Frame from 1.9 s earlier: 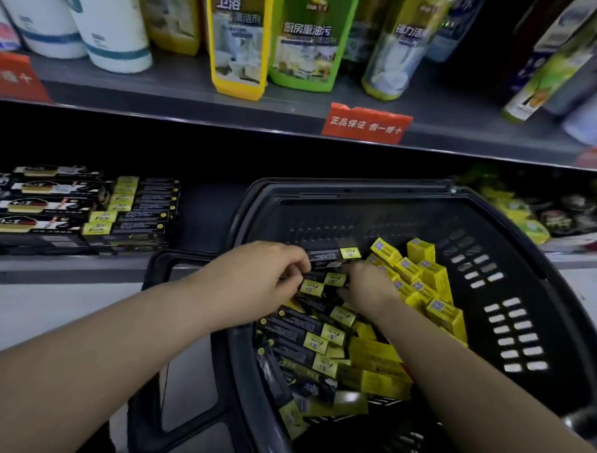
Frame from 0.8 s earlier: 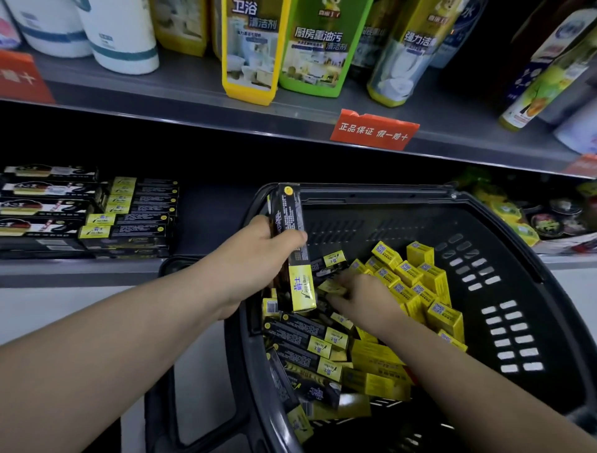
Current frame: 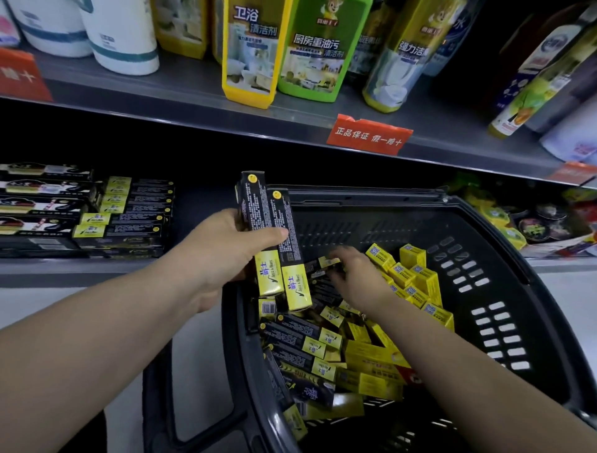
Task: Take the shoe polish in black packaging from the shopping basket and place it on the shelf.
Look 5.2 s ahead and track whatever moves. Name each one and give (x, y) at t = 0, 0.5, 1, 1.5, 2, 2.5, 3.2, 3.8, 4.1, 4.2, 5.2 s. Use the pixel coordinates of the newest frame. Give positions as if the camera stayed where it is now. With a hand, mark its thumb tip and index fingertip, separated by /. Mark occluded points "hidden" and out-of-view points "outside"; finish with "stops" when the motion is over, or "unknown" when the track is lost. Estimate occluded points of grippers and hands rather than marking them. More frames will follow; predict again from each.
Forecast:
black and yellow shoe polish box: (261, 234) (242, 232) (242, 233) (243, 232) (239, 236) (210, 232) (7, 232) (17, 212) (24, 211) (23, 211) (19, 204)
black and yellow shoe polish box: (289, 250) (269, 249) (269, 249) (269, 249) (266, 252) (242, 245) (33, 237) (41, 214) (47, 215) (46, 215) (124, 175)
black and yellow shoe polish box: (319, 265) (305, 270) (308, 269) (312, 275) (309, 276) (326, 250) (137, 200) (135, 204) (127, 221) (127, 221) (121, 219)
left hand: (289, 229)/(283, 220) (267, 228)/(263, 214) (267, 228)/(261, 217) (268, 230)/(261, 218) (266, 231)/(258, 219) (239, 224)/(243, 212) (29, 218)/(11, 212) (33, 196)/(17, 193) (39, 198)/(28, 196) (41, 199)/(31, 196) (23, 178)/(33, 195)
right hand: (329, 269)/(325, 254) (331, 272)/(316, 254) (331, 279)/(322, 252) (334, 277)/(321, 259) (323, 279)/(317, 260) (313, 282)/(310, 249) (129, 175)/(154, 179) (141, 191)/(155, 197) (143, 249)/(134, 200) (146, 248)/(134, 201) (144, 187)/(159, 176)

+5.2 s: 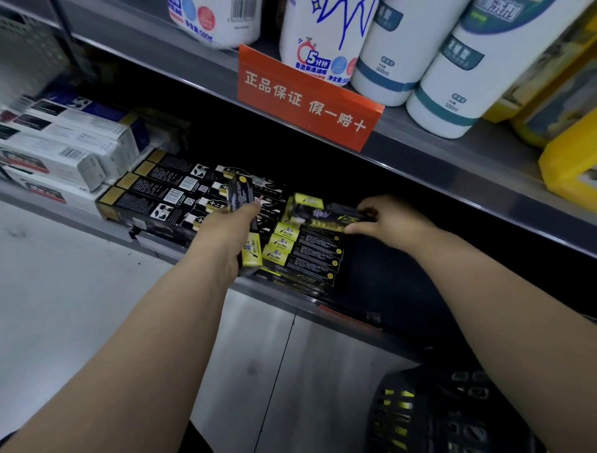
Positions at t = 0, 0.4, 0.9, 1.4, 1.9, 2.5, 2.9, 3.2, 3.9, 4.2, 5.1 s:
black and yellow shoe polish box: (245, 222) (263, 227) (291, 239) (308, 229) (312, 230) (312, 230) (312, 230) hidden hidden hidden hidden
black and yellow shoe polish box: (328, 213) (309, 239) (308, 240) (307, 242) (307, 242) (307, 242) (307, 242) hidden hidden hidden hidden
black and yellow shoe polish box: hidden hidden hidden hidden hidden (533, 438) outside outside outside outside outside
left hand: (260, 200)/(252, 213) (273, 212)/(261, 225) (301, 221)/(292, 219) (290, 227)/(284, 214) (410, 260)/(421, 256) outside outside outside outside outside outside
right hand: (340, 230)/(353, 219) (322, 244)/(325, 226) (296, 235)/(282, 205) (324, 227)/(319, 213) (399, 257)/(385, 249) outside/(545, 437) outside outside outside outside outside

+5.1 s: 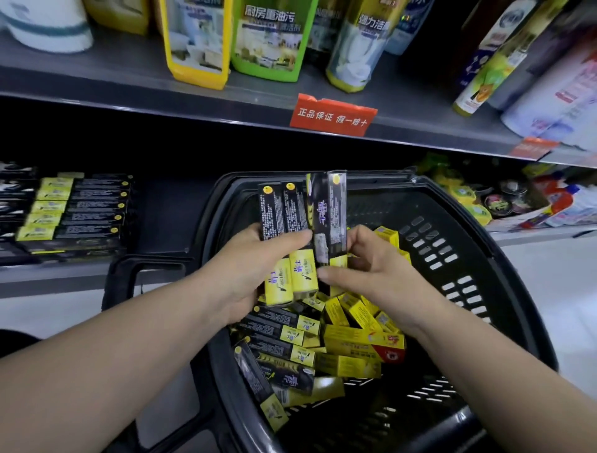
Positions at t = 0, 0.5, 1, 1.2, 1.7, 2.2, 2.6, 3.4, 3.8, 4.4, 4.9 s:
black and yellow shoe polish box: (274, 245) (74, 225) outside outside outside outside outside (27, 184) (62, 216) stops
black and yellow shoe polish box: (298, 238) (139, 222) outside outside (11, 202) (78, 194) (95, 154) hidden hidden hidden hidden
black and yellow shoe polish box: (329, 232) (186, 216) (75, 181) (98, 157) (101, 176) hidden hidden hidden hidden hidden hidden
left hand: (315, 236)/(305, 232) (153, 226)/(176, 223) outside outside (24, 201)/(5, 207) (18, 182)/(28, 200) (15, 184)/(22, 205) outside outside (25, 190)/(38, 183) (203, 221)/(215, 210)
right hand: (314, 273)/(332, 258) (166, 214)/(175, 154) (87, 152)/(110, 172) (106, 146)/(123, 144) (112, 177)/(114, 172) (80, 195)/(69, 172) (116, 155)/(112, 145) (59, 206)/(73, 187) (88, 232)/(93, 211) (92, 236)/(97, 207) (276, 249)/(274, 241)

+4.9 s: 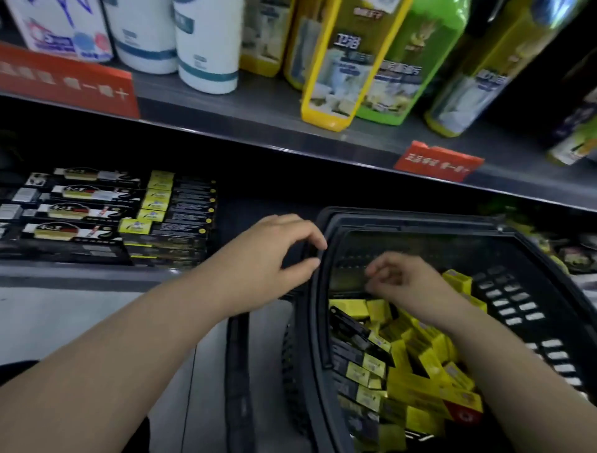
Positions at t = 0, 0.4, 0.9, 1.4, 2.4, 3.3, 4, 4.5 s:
black and yellow shoe polish box: hidden (360, 332) (400, 300) (391, 299) (386, 292) (336, 265) (31, 222) (58, 218)
black and yellow shoe polish box: hidden hidden hidden (364, 347) (394, 285) (351, 256) (79, 217) (98, 216)
black and yellow shoe polish box: hidden (359, 371) (359, 371) (359, 371) (330, 359) (376, 250) (198, 206) (175, 231)
left hand: (323, 259)/(333, 249) (400, 312)/(407, 294) (394, 280)/(375, 268) (394, 278)/(377, 263) (398, 293)/(388, 266) (376, 255)/(362, 239) (100, 206)/(84, 203) (110, 203)/(90, 198)
right hand: (365, 288)/(365, 279) (368, 336)/(373, 330) (396, 316)/(393, 313) (388, 359)/(374, 339) (349, 389)/(345, 352) (390, 243)/(386, 266) (196, 180)/(205, 188) (177, 221)/(182, 208)

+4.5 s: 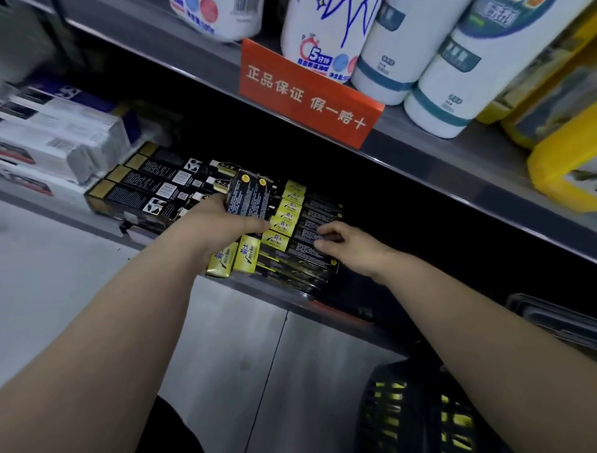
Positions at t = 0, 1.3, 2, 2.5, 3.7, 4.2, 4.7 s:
black and yellow shoe polish box: (232, 224) (251, 232) (325, 195) (311, 215) (341, 231) stops
black and yellow shoe polish box: (254, 225) (303, 234) stops
black and yellow shoe polish box: hidden hidden hidden hidden outside outside (569, 446)
left hand: (270, 216)/(246, 202) (271, 199)/(253, 219) (255, 188)/(270, 194) (300, 243)/(283, 210) outside outside/(578, 422) outside/(559, 395)
right hand: (311, 244)/(313, 229) (326, 230)/(324, 216) (336, 203)/(342, 187) (325, 228)/(324, 207) outside outside outside

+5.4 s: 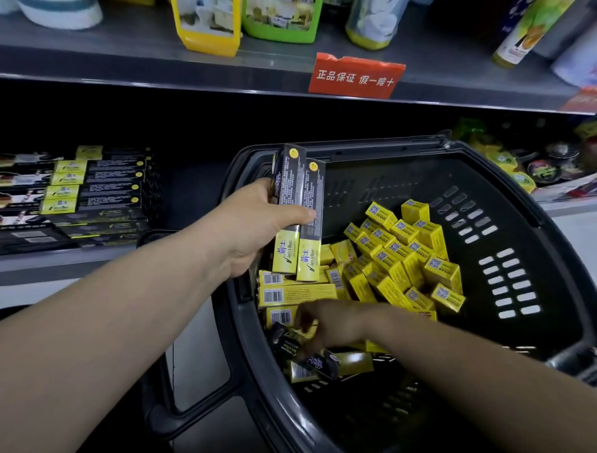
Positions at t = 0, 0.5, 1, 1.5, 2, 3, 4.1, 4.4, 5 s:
black and yellow shoe polish box: (289, 209) (267, 200) (107, 183) outside (28, 200) (15, 191) (83, 129) (111, 137) (101, 135)
black and yellow shoe polish box: (312, 220) (293, 206) (142, 186) (9, 196) (50, 193) (93, 153) (79, 147) stops
black and yellow shoe polish box: (303, 352) (329, 233) (162, 180) (91, 165) (101, 147) (35, 144) hidden hidden hidden
left hand: (316, 217)/(312, 195) (294, 195)/(290, 176) (148, 172)/(158, 166) (6, 182)/(0, 185) (44, 184)/(29, 183) outside/(27, 172) (7, 147)/(15, 152) (97, 201)/(86, 182) (99, 199)/(88, 180)
right hand: (300, 358)/(297, 329) (323, 236)/(301, 223) (151, 173)/(162, 125) (101, 134)/(125, 153) (116, 140)/(127, 133) (91, 162)/(90, 136) (91, 130)/(92, 111) (123, 136)/(124, 127) (113, 137)/(110, 122)

